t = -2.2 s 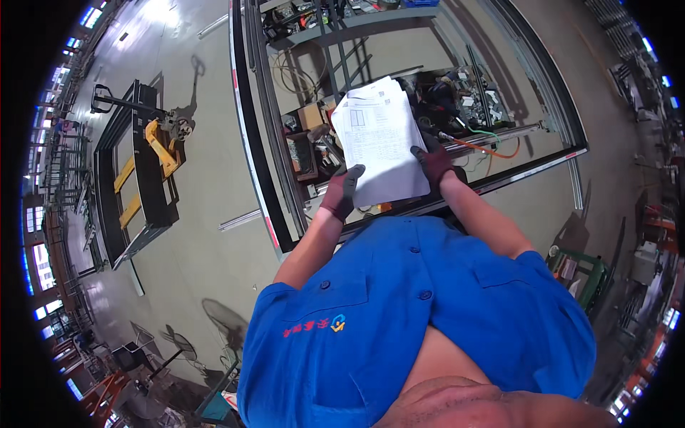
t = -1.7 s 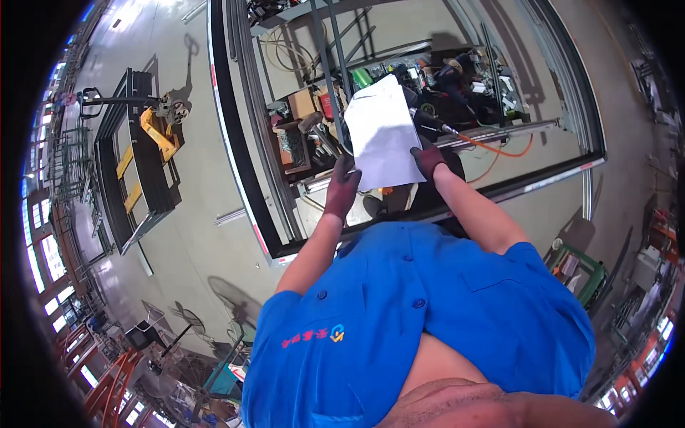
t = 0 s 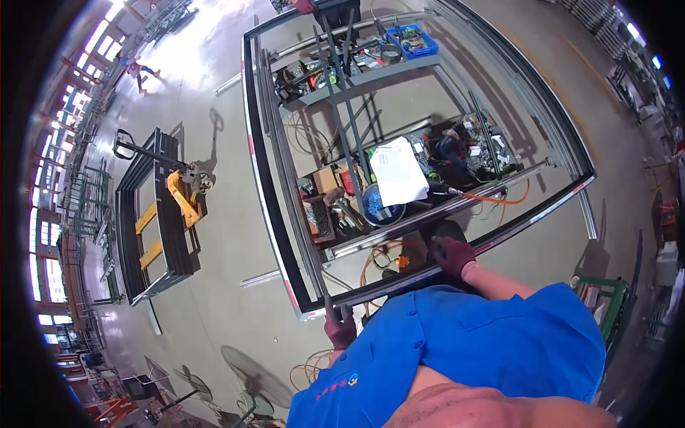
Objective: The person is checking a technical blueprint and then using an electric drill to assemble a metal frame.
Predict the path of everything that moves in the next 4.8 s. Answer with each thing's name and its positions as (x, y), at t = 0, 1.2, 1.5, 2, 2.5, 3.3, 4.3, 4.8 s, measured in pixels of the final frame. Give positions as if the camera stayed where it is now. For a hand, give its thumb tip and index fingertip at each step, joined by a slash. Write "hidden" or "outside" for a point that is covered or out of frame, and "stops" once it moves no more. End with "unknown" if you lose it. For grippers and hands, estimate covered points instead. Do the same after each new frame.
left hand: (345, 305)/(331, 296) (328, 295)/(337, 299) (328, 294)/(332, 293) (331, 297)/(333, 291) (331, 290)/(334, 287) stops
right hand: (437, 255)/(436, 241) (388, 215)/(399, 202) (387, 211)/(399, 196) (406, 231)/(408, 218) (420, 252)/(421, 239) stops

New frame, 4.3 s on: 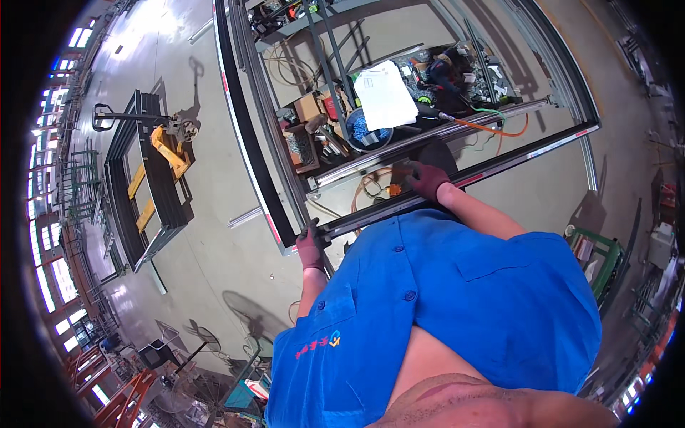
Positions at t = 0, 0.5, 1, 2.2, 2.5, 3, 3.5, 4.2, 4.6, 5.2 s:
stack of white blueprint sheets: (385, 96) (385, 96) (385, 96) (385, 96) (392, 85) (402, 89) (385, 96) stops
left hand: (311, 222)/(317, 219) (311, 222)/(318, 220) (302, 258)/(290, 261) (303, 252)/(281, 259) (297, 237)/(283, 253) (293, 238)/(279, 254) (297, 251)/(285, 268) (299, 252)/(284, 264) (302, 246)/(285, 263) (297, 241)/(288, 253)
right hand: (408, 178)/(409, 165) (408, 179)/(408, 165) (408, 183)/(409, 170) (400, 174)/(398, 162) (390, 122)/(391, 109) (405, 107)/(405, 97) (533, 111)/(533, 115) (338, 248)/(325, 247) (355, 237)/(341, 236) (355, 231)/(345, 228)

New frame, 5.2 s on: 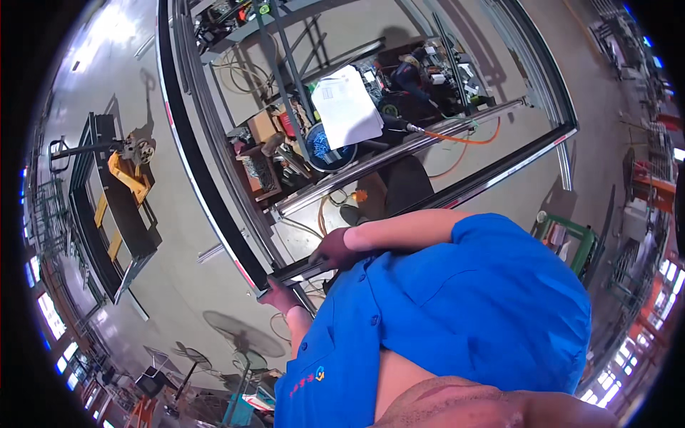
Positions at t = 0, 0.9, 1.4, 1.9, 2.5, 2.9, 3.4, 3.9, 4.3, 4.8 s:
stack of white blueprint sheets: (347, 108) (347, 108) (347, 108) (347, 108) (352, 93) (400, 35) (356, 68) (340, 90) stops
green and black tape measure: (391, 111) (389, 110) (389, 109) (388, 111) (382, 101) (428, 54) (386, 74) (367, 103) (372, 137) (366, 181)
left hand: (269, 275)/(262, 287) (268, 294)/(263, 311) (269, 298)/(264, 311) (271, 308)/(258, 309) (272, 301)/(264, 310) (273, 302)/(264, 314) (272, 306)/(264, 312) (281, 307)/(270, 310) (272, 302)/(264, 312) (255, 294)/(245, 308)
right hand: (328, 270)/(317, 265) (384, 115)/(393, 114) (387, 115)/(398, 108) (380, 105)/(382, 109) (375, 93)/(381, 90) (425, 35)/(431, 43) (380, 63)/(385, 63) (362, 95)/(374, 90) (364, 134)/(365, 132) (354, 174)/(354, 187)

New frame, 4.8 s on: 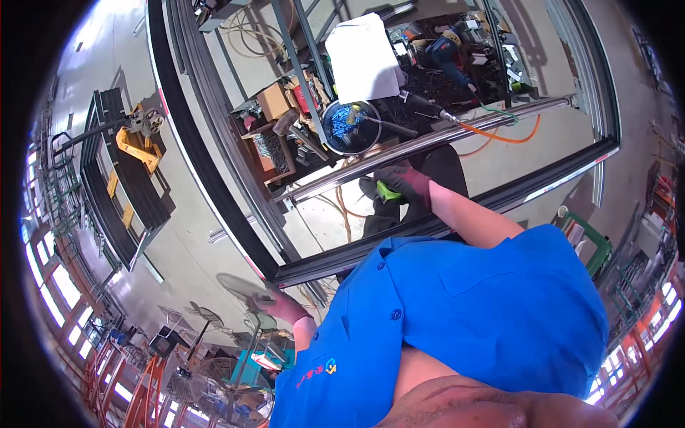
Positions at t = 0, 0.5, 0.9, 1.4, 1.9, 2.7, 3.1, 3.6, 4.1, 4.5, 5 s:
green and black tape measure: (389, 189) (366, 220) (362, 234) (341, 239) (347, 243) stops
left hand: (266, 284)/(257, 295) (361, 242)/(345, 215) (357, 240)/(360, 221) (330, 237)/(340, 221) (342, 242)/(347, 226) (344, 247)/(351, 233) (343, 245)/(353, 231) stops
right hand: (375, 169)/(374, 181) (358, 205)/(356, 219) (365, 233)/(358, 230) (417, 207)/(416, 195) (455, 185)/(456, 176) unknown

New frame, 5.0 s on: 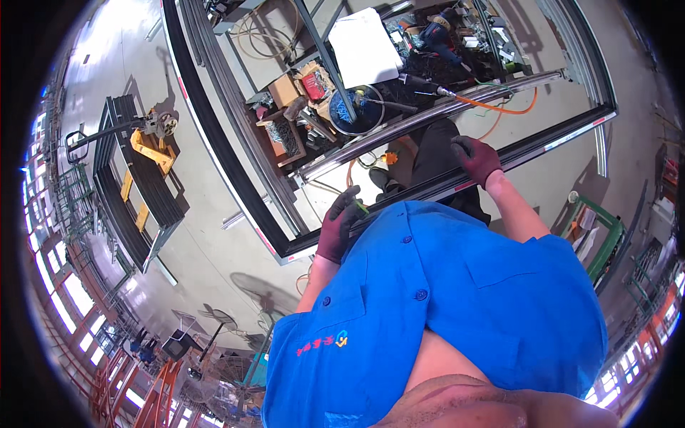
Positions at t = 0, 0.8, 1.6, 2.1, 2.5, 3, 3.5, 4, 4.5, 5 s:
left hand: (355, 207)/(359, 191) (359, 206)/(362, 192) (333, 201)/(332, 191) stops
right hand: (455, 149)/(456, 141) (455, 148)/(456, 139) (455, 139)/(460, 135) (457, 135)/(464, 133) stops

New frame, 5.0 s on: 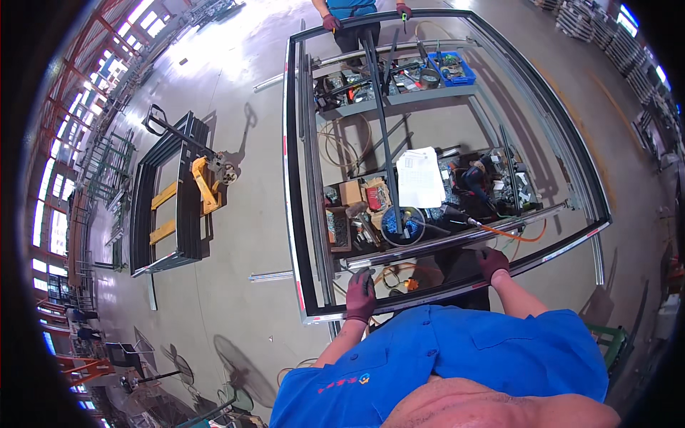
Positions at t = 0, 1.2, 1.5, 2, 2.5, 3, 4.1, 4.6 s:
right hand: (479, 252)/(483, 252) (482, 247)/(485, 249) (483, 247)/(485, 249) (482, 253)/(487, 254) (478, 252)/(483, 253) (479, 252)/(482, 251) (460, 239)/(456, 240) (432, 192)/(447, 194)

